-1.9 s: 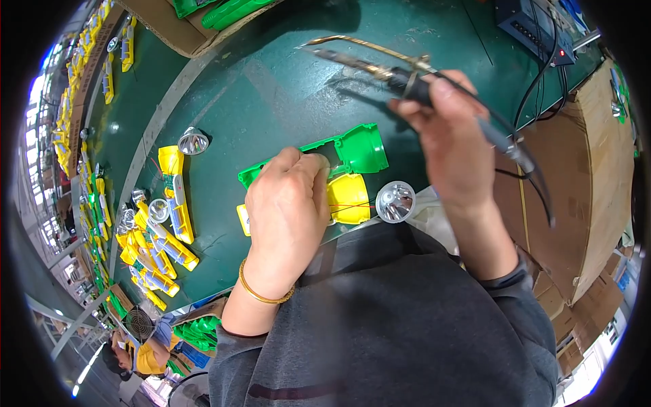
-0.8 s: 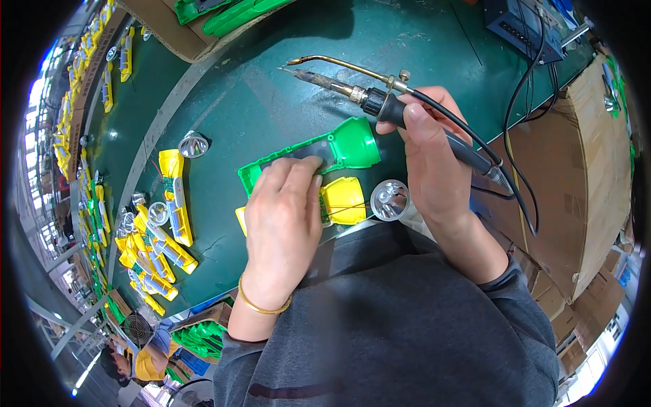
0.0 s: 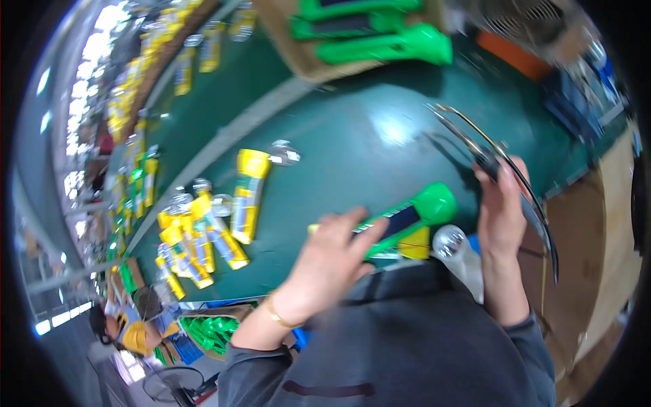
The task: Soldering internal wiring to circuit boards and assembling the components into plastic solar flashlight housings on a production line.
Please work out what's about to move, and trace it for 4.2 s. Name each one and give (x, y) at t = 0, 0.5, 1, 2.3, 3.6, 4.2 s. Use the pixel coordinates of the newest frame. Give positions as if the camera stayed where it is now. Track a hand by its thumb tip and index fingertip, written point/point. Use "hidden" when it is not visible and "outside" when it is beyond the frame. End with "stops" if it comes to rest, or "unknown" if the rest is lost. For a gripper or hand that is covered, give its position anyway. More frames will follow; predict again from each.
soldering iron with solder feeder: (491, 166) (507, 165) (495, 156) (417, 206) (393, 207) (448, 245)
green flashlight shell: (402, 219) (172, 103) (164, 131) stops
yellow flashlight shell with circuit board: (392, 247) (185, 106) (172, 143) stops
silver reflector cup: (449, 242) (197, 82) (176, 45) hidden hidden hidden
yellow flashlight shell with circuit board: (211, 49) (211, 49) (211, 49) (211, 49) (362, 221) (367, 219)
left hand: (367, 267)/(380, 224) (184, 130)/(166, 110) (216, 76)/(206, 57) (337, 249)/(323, 214) (363, 243)/(365, 236) (367, 241)/(366, 238)
right hand: (505, 167)/(496, 159) (522, 173)/(512, 167) (506, 159)/(499, 152) (425, 214)/(427, 199) (402, 211)/(400, 199) (452, 248)/(462, 238)

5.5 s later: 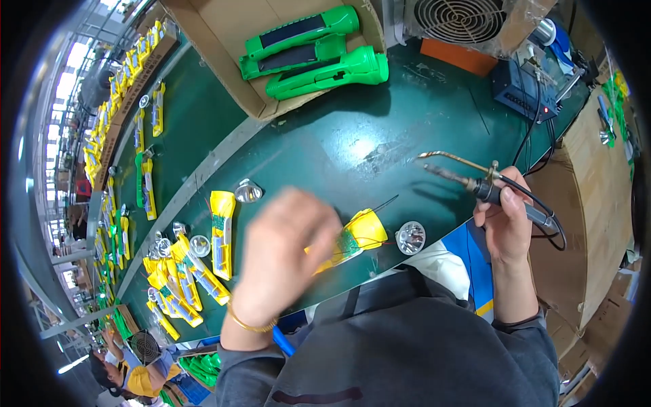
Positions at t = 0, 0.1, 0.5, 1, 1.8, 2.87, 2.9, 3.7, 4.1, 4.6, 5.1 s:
soldering iron with solder feeder: (492, 193) (496, 189) (489, 187) (490, 190) (445, 183) (379, 214) (379, 214) (376, 215) (377, 209) (378, 215) (394, 196)
green flashlight shell: (300, 31) (300, 31) (280, 10) (347, 196) (340, 184) (349, 217) stops
left hand: (328, 228)/(327, 218) (299, 113)/(297, 92) (256, 35)/(251, 20) (322, 199)/(327, 173) (347, 206)/(344, 204) (309, 241)/(309, 240) (310, 240)/(309, 240) (311, 234)/(308, 238) stops
right hand: (505, 188)/(494, 183) (511, 185)/(498, 181) (499, 181)/(490, 180) (497, 188)/(489, 182) (453, 180)/(447, 175) (382, 214)/(385, 205) (381, 214)/(385, 204) (376, 216)/(381, 209) (380, 207)/(386, 202) (376, 219)/(381, 211) (401, 193)/(401, 189)

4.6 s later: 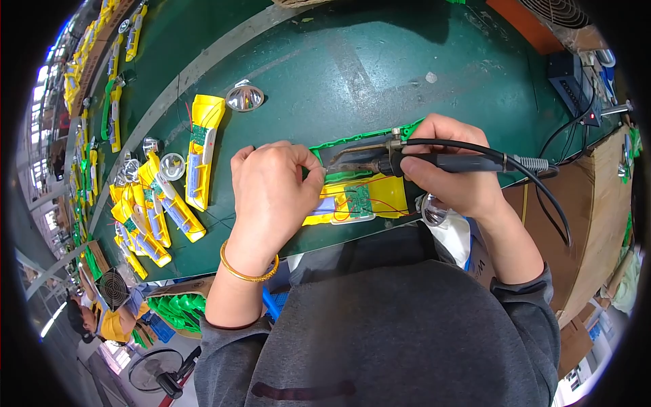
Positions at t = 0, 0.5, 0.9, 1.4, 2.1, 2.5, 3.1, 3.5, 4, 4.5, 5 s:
soldering iron with solder feeder: (409, 162) (440, 142) (448, 151) (445, 132) (486, 138) (503, 144) (480, 149) (467, 140) (468, 138) (470, 135) (502, 128)
green flashlight shell: (360, 157) (360, 157) (360, 157) (360, 157) (371, 150) (376, 150) (389, 144) stops
left hand: (309, 172)/(305, 169) (311, 171)/(306, 171) (309, 170)/(303, 168) (363, 184)/(364, 173) (379, 164)/(383, 159) (373, 164)/(373, 162) (376, 151)/(368, 153) (379, 149)/(369, 153) stops
right hand: (405, 166)/(413, 157) (451, 141)/(449, 136) (459, 153)/(458, 143) (461, 132)/(450, 125) (507, 139)/(492, 131) (520, 146)/(510, 133) (487, 150)/(487, 141) (472, 144)/(476, 133) (476, 139)/(478, 130) (479, 137)/(481, 130) (508, 125)/(506, 121)

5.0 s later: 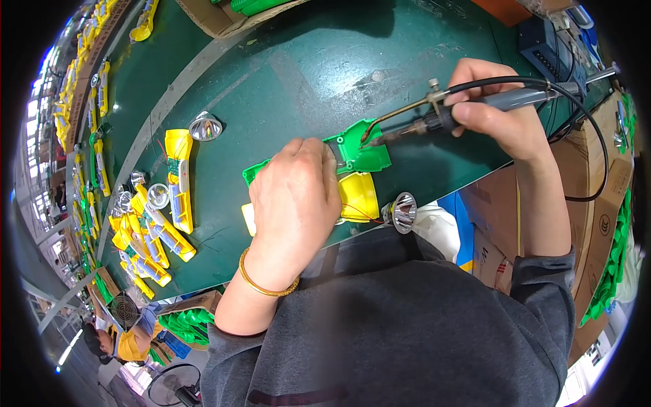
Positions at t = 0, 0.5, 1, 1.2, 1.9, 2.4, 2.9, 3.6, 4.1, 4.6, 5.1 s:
soldering iron with solder feeder: (448, 117) (427, 121) (443, 125) (458, 120) (431, 124) (451, 112) (481, 121) (451, 125) (356, 171) (355, 172) (351, 174)
yellow flashlight shell with circuit board: (343, 199) (343, 199) (343, 199) (343, 199) (343, 199) (343, 199) (154, 136) (122, 122) stops
green flashlight shell: (329, 155) (329, 155) (329, 155) (329, 155) (329, 152) (328, 151) (146, 107) (114, 110) stops
silver reflector cup: (401, 212) (401, 212) (401, 212) (401, 212) (401, 212) (401, 212) (185, 83) (114, 78) hidden hidden hidden
yellow flashlight shell with circuit board: (179, 180) (179, 180) (179, 180) (179, 180) (179, 180) (179, 180) (179, 180) (198, 172) (302, 194) (287, 186) (285, 185)
silver reflector cup: (205, 127) (205, 127) (205, 127) (205, 127) (205, 127) (205, 127) (205, 127) (220, 117) hidden hidden hidden
left hand: (326, 161)/(320, 164) (323, 163)/(320, 159) (325, 165)/(321, 163) (269, 153)/(270, 140) (328, 167)/(320, 166) (287, 172)/(281, 149) (156, 165)/(128, 135) (216, 188)/(186, 159) (223, 216)/(207, 181) (324, 198)/(324, 196) (304, 195)/(308, 185)
right hand: (451, 113)/(454, 108) (451, 122)/(436, 118) (468, 131)/(451, 122) (483, 125)/(466, 118) (453, 121)/(440, 120) (476, 115)/(462, 109) (501, 129)/(488, 113) (479, 131)/(460, 116) (375, 176)/(366, 161) (340, 175)/(342, 160) (322, 169)/(321, 161)

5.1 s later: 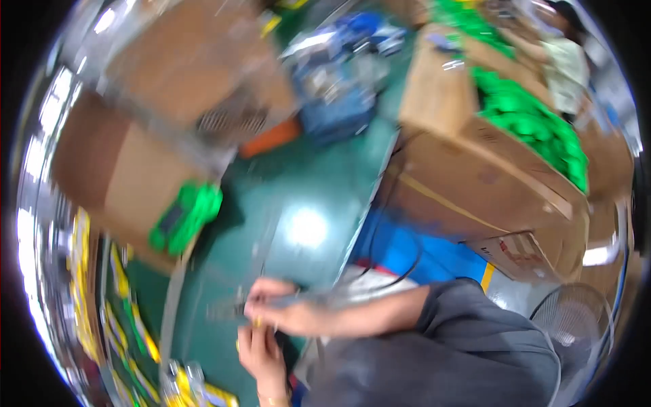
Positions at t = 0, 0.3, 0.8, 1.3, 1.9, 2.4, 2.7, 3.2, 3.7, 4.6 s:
soldering iron with solder feeder: (270, 304) (296, 292) (326, 314) (323, 315) (318, 311) (326, 317) (324, 307) (257, 276) (259, 274) (299, 286)
yellow flashlight shell with circuit board: (249, 328) (264, 315) (264, 318) (263, 317) (264, 317) (265, 318) (262, 318) (258, 323) (245, 345) (258, 324)
left hand: (267, 328)/(265, 322) (268, 320)/(264, 320) (273, 326)/(268, 324) (275, 327)/(269, 325) (271, 326)/(267, 325) (273, 326)/(269, 326) (271, 327)/(267, 327) (284, 305)/(278, 303) (281, 335)/(280, 333) (267, 333)/(262, 331)
right hand: (250, 310)/(252, 307) (305, 298)/(301, 286) (332, 321)/(332, 306) (328, 323)/(328, 308) (323, 320)/(327, 304) (329, 328)/(333, 312) (336, 319)/(335, 301) (268, 271)/(261, 278) (263, 266)/(256, 272) (307, 287)/(305, 277)

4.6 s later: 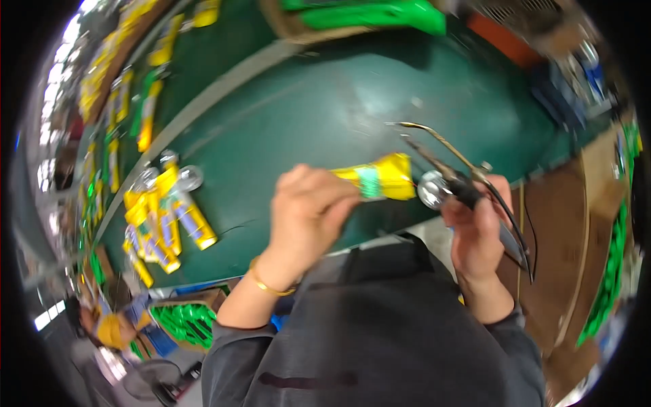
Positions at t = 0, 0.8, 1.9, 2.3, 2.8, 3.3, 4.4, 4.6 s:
soldering iron with solder feeder: (466, 190) (455, 222) (464, 215) (506, 190) (527, 178) (533, 169) (450, 140) (431, 153)
yellow flashlight shell with circuit board: (358, 183) (376, 183) (381, 183) (367, 186) stops
silver reflector cup: (433, 189) (449, 197) stops
green flashlight shell: outside outside outside outside (372, 1) (366, 133) (374, 160) (374, 160)
left hand: (351, 200)/(353, 194) (369, 199)/(367, 196) (371, 197)/(368, 194) (371, 198)/(372, 195) outside (348, 136)/(354, 116) (325, 176)/(330, 168) (331, 174)/(332, 172)
right hand: (486, 203)/(473, 186) (462, 230)/(468, 216) (463, 224)/(475, 213) (519, 191)/(512, 187) (541, 180)/(532, 176) (550, 173)/(539, 168) (466, 134)/(459, 134) (445, 157)/(445, 149)

